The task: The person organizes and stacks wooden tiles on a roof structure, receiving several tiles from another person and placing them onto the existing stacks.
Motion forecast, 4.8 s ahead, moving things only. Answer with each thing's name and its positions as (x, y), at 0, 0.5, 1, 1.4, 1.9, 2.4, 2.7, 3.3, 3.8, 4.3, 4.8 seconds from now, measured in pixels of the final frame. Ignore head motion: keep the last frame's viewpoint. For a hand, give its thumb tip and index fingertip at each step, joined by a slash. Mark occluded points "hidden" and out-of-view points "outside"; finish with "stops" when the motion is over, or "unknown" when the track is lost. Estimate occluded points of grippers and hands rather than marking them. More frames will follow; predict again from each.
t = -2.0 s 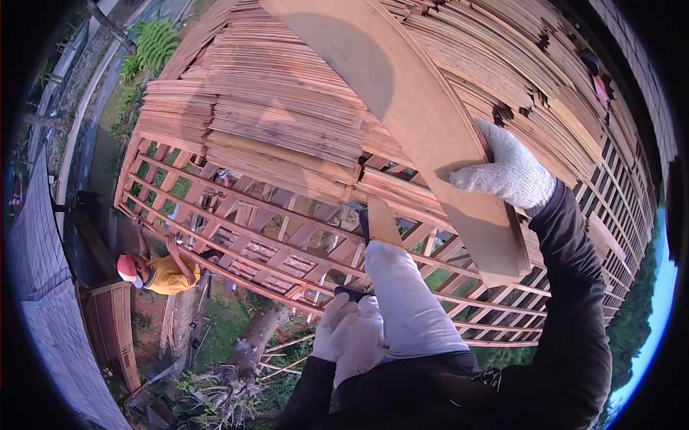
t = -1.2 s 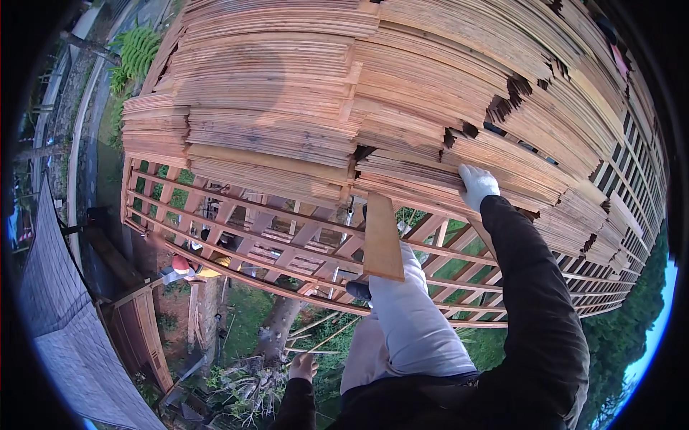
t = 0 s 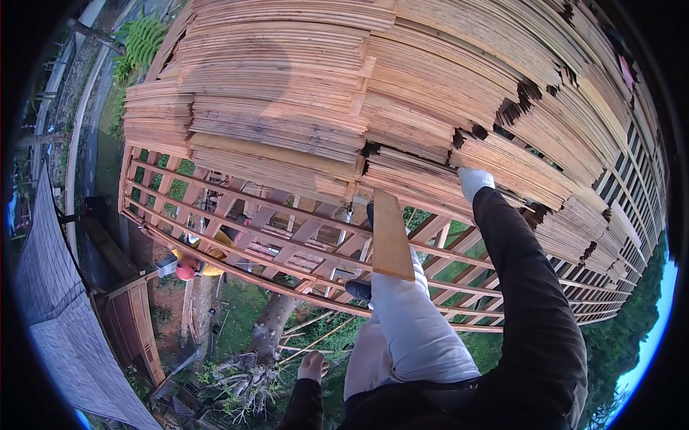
left hand: (319, 356)/(318, 354) (318, 356)/(316, 352) (316, 356)/(315, 353) (318, 350)/(318, 347) (300, 336)/(299, 331) (297, 361)/(303, 359) (306, 354)/(311, 350) (312, 366)/(319, 361) (317, 354)/(320, 348) (314, 357)/(314, 351) (322, 369)/(317, 362)
right hand: (463, 178)/(462, 176) (464, 175)/(462, 174) (447, 169)/(447, 165) (433, 219)/(442, 214) (414, 285)/(419, 272) (410, 277)/(417, 265) (444, 254)/(445, 247) (412, 261)/(418, 255) (418, 248)/(419, 244) (417, 248)/(417, 239) (387, 302)/(388, 271)

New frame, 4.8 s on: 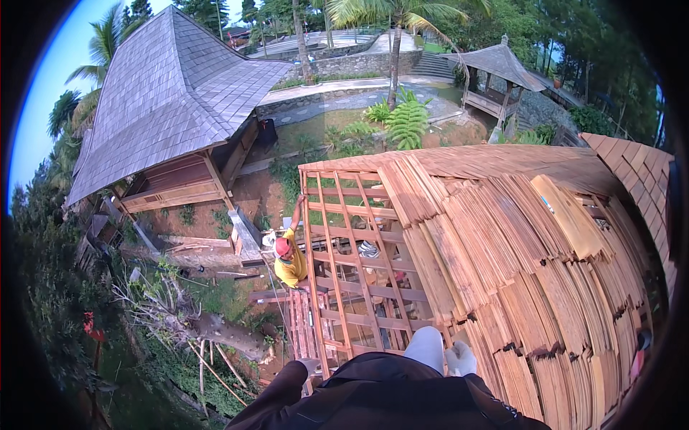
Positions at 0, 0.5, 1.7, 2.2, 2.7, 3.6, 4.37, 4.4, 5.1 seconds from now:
left hand: (317, 370)/(318, 365) (313, 387)/(318, 369) (337, 381)/(345, 372) (335, 384)/(345, 374) (332, 391)/(351, 376) (338, 412)/(357, 389) (344, 411)/(362, 389) (344, 408)/(361, 388) (321, 400)/(331, 381)
right hand: (447, 353)/(457, 346) (416, 361)/(427, 346) (415, 356)/(424, 343) (417, 359)/(426, 346) (419, 357)/(428, 345) (430, 362)/(437, 349) (436, 365)/(442, 353) (435, 363)/(441, 352) (461, 333)/(466, 336)

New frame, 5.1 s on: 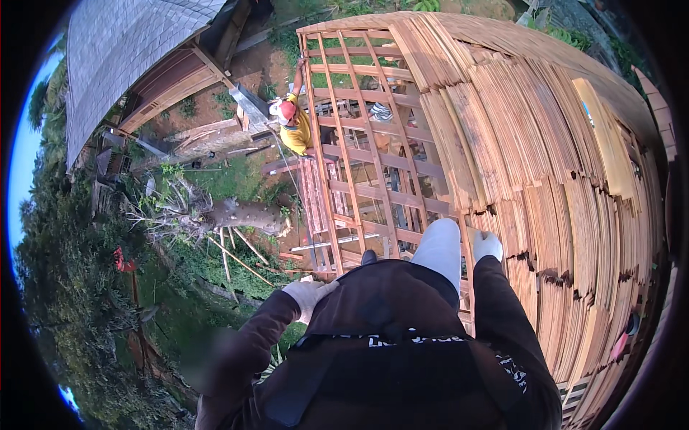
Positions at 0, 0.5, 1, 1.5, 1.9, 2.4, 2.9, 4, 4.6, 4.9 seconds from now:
left hand: (323, 308)/(333, 283) (325, 312)/(330, 287) (331, 294)/(342, 276) (335, 288)/(347, 272) (339, 287)/(351, 272) (337, 284)/(350, 270) (332, 287)/(350, 273) (326, 294)/(329, 283) stops
right hand: (479, 232)/(483, 235) (482, 233)/(487, 232) (480, 233)/(482, 234) (481, 236)/(483, 237) (481, 233)/(483, 234) (481, 220)/(482, 222) (484, 244)/(487, 242) (483, 253)/(487, 249) (483, 249)/(487, 245) (479, 223)/(481, 225)

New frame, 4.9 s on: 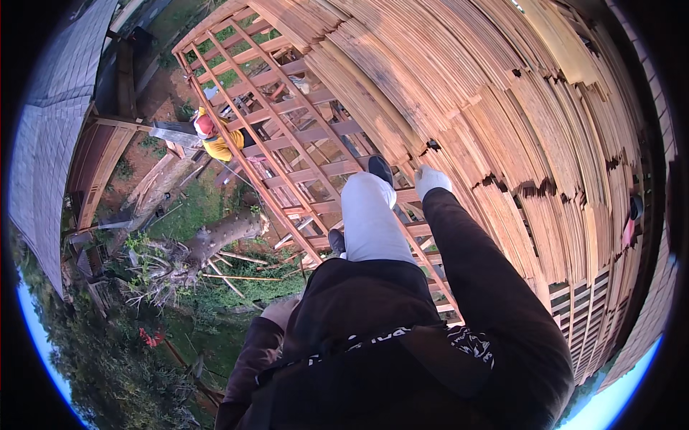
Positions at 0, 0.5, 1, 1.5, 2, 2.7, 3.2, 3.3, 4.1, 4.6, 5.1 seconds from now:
single thin wooden tile: hidden hidden hidden hidden (475, 275) (477, 267) (477, 272) (490, 270) (487, 273) (470, 272) (485, 258)
left hand: (300, 316)/(299, 304) (304, 321)/(300, 312) (299, 325)/(297, 320) (295, 335)/(291, 329) (276, 317)/(275, 310) (264, 285)/(269, 277) (265, 282)/(275, 274) (269, 281)/(279, 274) (285, 293)/(289, 264) (287, 288)/(291, 257) (291, 290)/(288, 261)
right hand: (418, 174)/(423, 174) (418, 178)/(422, 176) (421, 184)/(424, 181) (417, 182)/(420, 179) (413, 184)/(421, 176) (465, 287)/(482, 274) (476, 284)/(477, 280) (478, 283)/(478, 280) (481, 290)/(481, 282) (467, 284)/(468, 283) (478, 275)/(479, 270)

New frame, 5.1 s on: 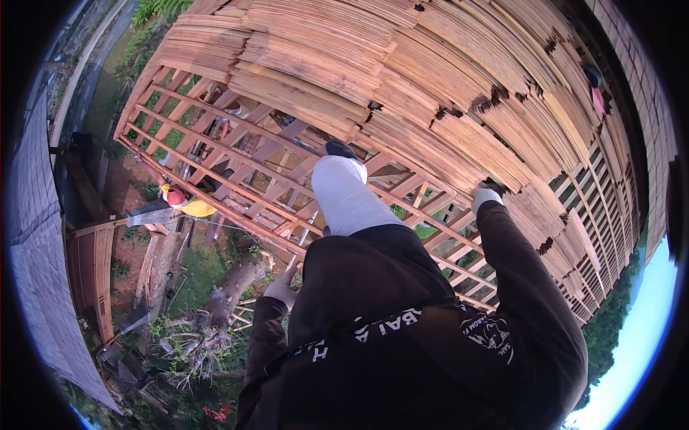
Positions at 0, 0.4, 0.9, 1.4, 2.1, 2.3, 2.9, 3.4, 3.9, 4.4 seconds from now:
single thin wooden tile: (474, 183) (475, 198) (469, 189) (487, 192) (452, 185) (441, 178) (434, 170) (434, 173) (422, 161) (452, 186)
left hand: (306, 292)/(292, 267) (291, 289)/(283, 276) (280, 286)/(273, 273) (279, 287)/(271, 277) (274, 275)/(266, 268) (276, 277)/(269, 268) (285, 287)/(275, 279) (284, 270)/(275, 264) (300, 265)/(288, 258) (314, 279)/(305, 276)
right hand: (475, 201)/(473, 197) (470, 208)/(474, 200) (471, 207)/(470, 203) (489, 211)/(487, 208) (467, 211)/(468, 204) (449, 199)/(451, 196) (443, 187)/(443, 185) (444, 192)/(443, 187) (437, 162)/(436, 161) (465, 190)/(462, 183)

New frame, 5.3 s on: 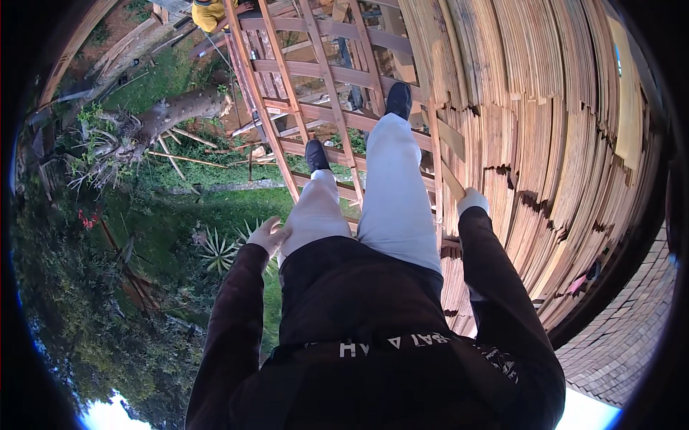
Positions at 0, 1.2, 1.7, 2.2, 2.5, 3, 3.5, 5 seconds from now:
left hand: (289, 229)/(276, 217) (276, 203)/(263, 183) (236, 206)/(227, 189) (260, 182)/(250, 162) (243, 178)/(238, 159) (251, 170)/(251, 153) (255, 184)/(260, 174) (236, 198)/(219, 180)
right hand: (465, 197)/(466, 196) (444, 193)/(457, 179) (439, 193)/(454, 181) (369, 215)/(371, 208) (402, 202)/(405, 194) (368, 215)/(371, 212) (440, 175)/(446, 165) (438, 172)/(441, 170)

